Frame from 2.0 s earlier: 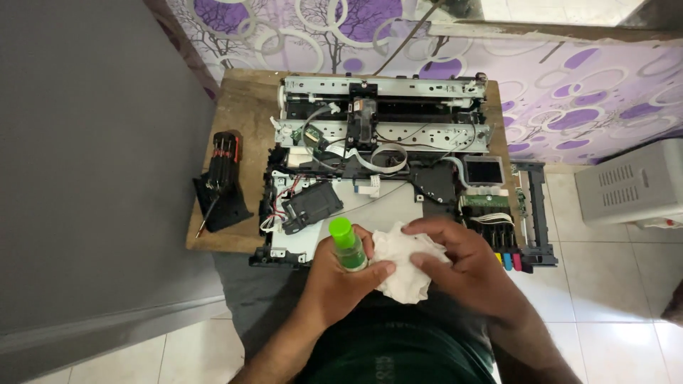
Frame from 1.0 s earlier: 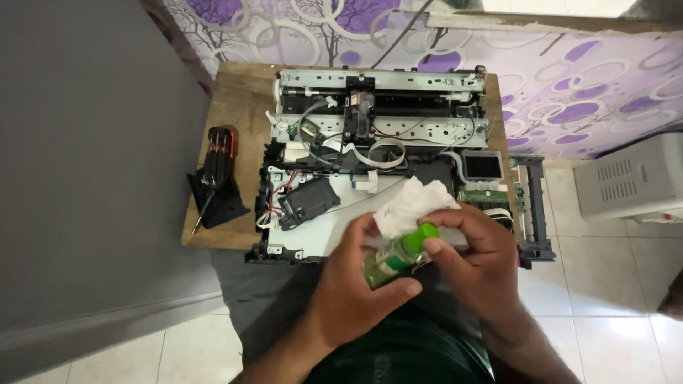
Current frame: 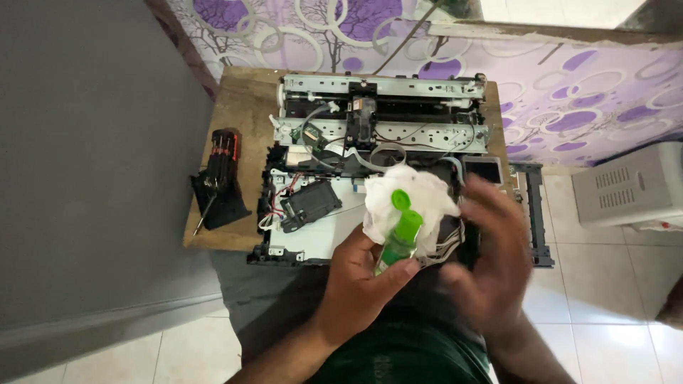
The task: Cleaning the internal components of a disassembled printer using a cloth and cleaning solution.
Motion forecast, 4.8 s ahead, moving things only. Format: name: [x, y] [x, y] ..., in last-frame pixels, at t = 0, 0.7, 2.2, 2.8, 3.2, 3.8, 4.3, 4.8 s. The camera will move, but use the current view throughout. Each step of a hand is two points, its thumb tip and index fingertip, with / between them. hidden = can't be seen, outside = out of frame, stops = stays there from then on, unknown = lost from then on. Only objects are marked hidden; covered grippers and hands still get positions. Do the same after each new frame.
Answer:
small bottle with green flip cap: [398, 244] [417, 252] [434, 222] [426, 222] [427, 217] [422, 221] [467, 209] [482, 182]
white tissue cloth: [410, 201] [401, 198] [397, 236] [394, 237] [394, 234] [398, 237] [394, 233] [390, 259]
left hand: [417, 260]/[416, 219] [380, 223]/[401, 207] [371, 221]/[391, 242] [371, 222]/[393, 239] [368, 220]/[390, 237] [371, 220]/[395, 235] [365, 222]/[388, 239] [362, 248]/[382, 267]
right hand: [441, 264]/[451, 214] [396, 282]/[408, 246] [457, 214]/[442, 204] [453, 209]/[436, 203] [445, 212]/[429, 200] [442, 209]/[429, 203] [442, 230]/[449, 205] [467, 195]/[499, 124]

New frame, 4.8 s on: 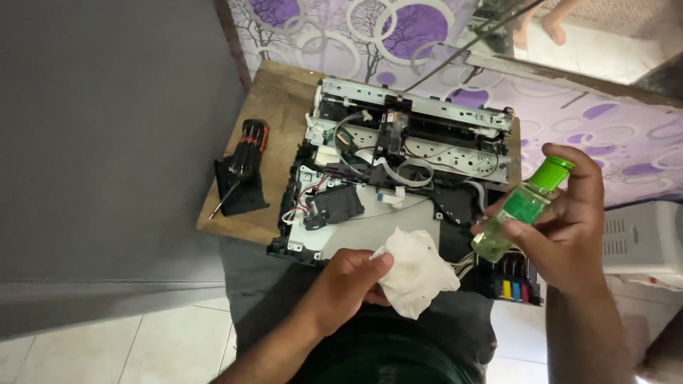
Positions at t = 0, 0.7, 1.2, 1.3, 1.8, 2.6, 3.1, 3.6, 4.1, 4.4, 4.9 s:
small bottle with green flip cap: [521, 209] [379, 48] [272, 85] [270, 84] [277, 88] stops
white tissue cloth: [414, 272] [395, 264] [371, 259] [370, 257] [339, 251] [466, 258] [520, 239] [486, 244] [484, 251] [467, 259] [469, 256]
thin translucent encoder strip: [384, 213] hidden hidden hidden hidden hidden [403, 215] [466, 207] [508, 221] [509, 230] [521, 246]
left hand: [390, 256]/[403, 279] [367, 250]/[382, 271] [340, 254]/[361, 265] [342, 254]/[358, 271] [314, 250]/[338, 257] [431, 252]/[430, 256] [371, 229]/[367, 229] [415, 243]/[418, 247] [463, 261]/[464, 260] [463, 267]/[465, 263] [465, 277]/[467, 276]
right hand: [504, 220]/[547, 157] [354, 70]/[366, 17] [277, 94]/[270, 74] [275, 97]/[269, 76] [290, 92]/[283, 33] [479, 269]/[468, 238] [539, 257]/[525, 215] [502, 262]/[495, 225] [525, 279]/[486, 231] [469, 265]/[457, 238] [479, 277]/[451, 234]

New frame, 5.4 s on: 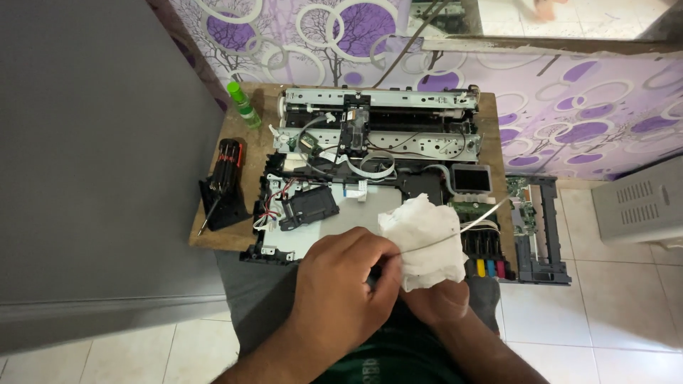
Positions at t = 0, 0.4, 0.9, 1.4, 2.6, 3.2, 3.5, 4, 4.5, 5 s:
white tissue cloth: [424, 242] [422, 242] [429, 249] [428, 245] [437, 252] [472, 236] [480, 231] [503, 220] [512, 218] [478, 227]
thin translucent encoder strip: [460, 231] [454, 232] [464, 246] [456, 232] [474, 232] [434, 252] [414, 261] [370, 267] [304, 227] [386, 201]
left hand: [395, 259]/[395, 260] [396, 262]/[394, 263] [392, 252]/[394, 261] [397, 253]/[396, 263] [397, 268]/[397, 277] [357, 282]/[357, 289] [329, 290]/[332, 297] [277, 301]/[281, 302] [252, 282]/[263, 283] [346, 245]/[351, 244]
right hand: [416, 260]/[396, 226] [421, 239]/[408, 220] [413, 243]/[401, 225] [413, 249]/[402, 232] [444, 251]/[426, 230] [489, 246]/[467, 213] [496, 242]/[473, 211] [505, 239]/[491, 202] [533, 256]/[496, 203] [496, 247]/[458, 209]

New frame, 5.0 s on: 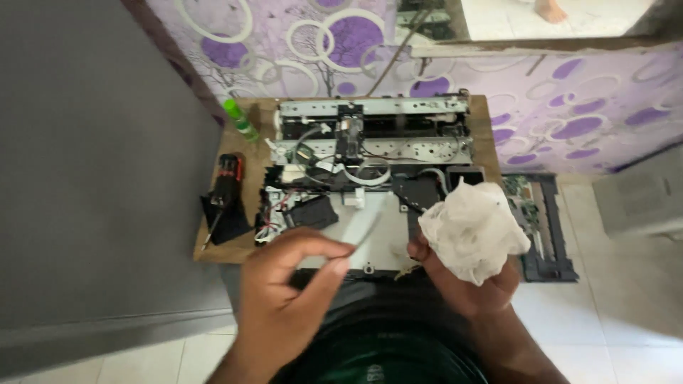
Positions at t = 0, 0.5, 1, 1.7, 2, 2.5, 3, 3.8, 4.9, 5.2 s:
white tissue cloth: [474, 230] [423, 235] [422, 219] [421, 235] [434, 232] [425, 240] [416, 257] [430, 258] [405, 243] [407, 243]
thin translucent encoder strip: [381, 209] [413, 193] [428, 191] [445, 209] [434, 231] [450, 203] [441, 203] [425, 221] [430, 162] [420, 131]
left hand: [344, 254]/[349, 253] [373, 254]/[375, 256] [374, 259]/[376, 264] [377, 267]/[381, 273] [380, 274]/[386, 282] [368, 272]/[370, 256] [442, 186]/[399, 207] [428, 187]/[410, 209] [421, 137]/[403, 165] [415, 80]/[395, 99]
right hand: [493, 249]/[454, 214] [449, 244]/[409, 216] [452, 230]/[419, 195] [436, 237]/[419, 205] [434, 242]/[422, 216] [432, 238]/[422, 216] [426, 239]/[413, 215] [414, 241]/[399, 217] [397, 254]/[400, 236] [409, 247]/[399, 236]

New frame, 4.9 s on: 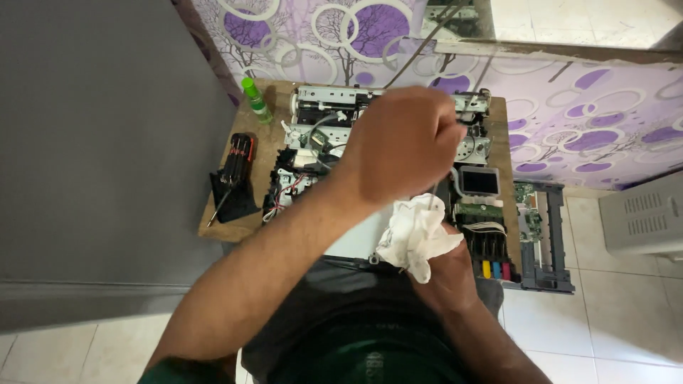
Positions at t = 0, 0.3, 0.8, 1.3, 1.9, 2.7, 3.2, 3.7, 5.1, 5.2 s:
white tissue cloth: [417, 235] [420, 235] [401, 252] [396, 262] [421, 240] [446, 220] [434, 228] [435, 223] [459, 201] [456, 201]
thin translucent encoder strip: [454, 155] [448, 122] [433, 113] [424, 109] [428, 132] [435, 174] [433, 177] [426, 173] [452, 183] [465, 190]
left hand: [450, 128]/[430, 153] [450, 68]/[429, 85] [435, 29]/[427, 39] [369, 24]/[360, 42] outside/[330, 33] [427, 206]/[415, 219] [431, 198]/[420, 215] [427, 195]/[411, 213] [442, 220]/[426, 240] [442, 221]/[416, 241]
right hand: [408, 245]/[412, 227] [422, 239]/[412, 227] [393, 259]/[392, 248] [388, 265]/[384, 259] [440, 258]/[402, 222] [541, 234]/[439, 184] [467, 229]/[421, 207] [438, 245]/[466, 182] [486, 232]/[480, 190] [477, 221]/[481, 187]

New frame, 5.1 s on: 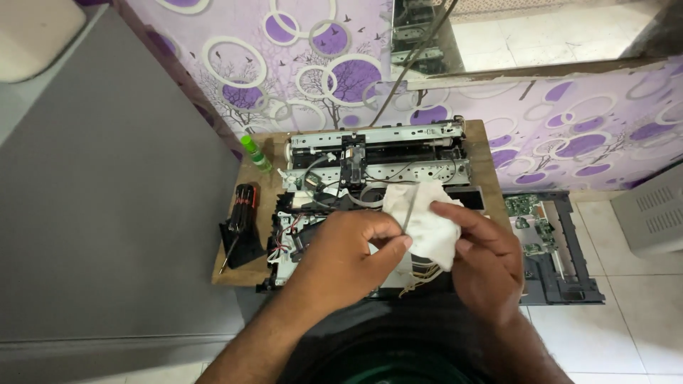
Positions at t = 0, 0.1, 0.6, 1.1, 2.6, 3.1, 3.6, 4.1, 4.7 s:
white tissue cloth: [423, 221] [425, 220] [431, 220] [429, 229] [465, 215] [456, 221] [459, 226] [460, 232] [464, 236]
thin translucent encoder strip: [411, 206] [423, 210] [410, 211] [418, 211] [435, 235] [412, 234] [403, 233] [406, 220] [397, 230]
left hand: [407, 239]/[397, 259] [408, 240]/[388, 261] [419, 247]/[397, 264] [421, 250]/[412, 259] [410, 269]/[391, 286] [399, 268]/[381, 283] [397, 261]/[384, 281] [397, 258]/[394, 277] [391, 256]/[395, 276]
right hand: [455, 245]/[442, 208] [448, 236]/[444, 205] [425, 234]/[437, 192] [412, 246]/[411, 228] [475, 218]/[455, 197] [469, 223]/[435, 205] [481, 236]/[438, 202] [501, 247]/[438, 209] [510, 258]/[443, 209]

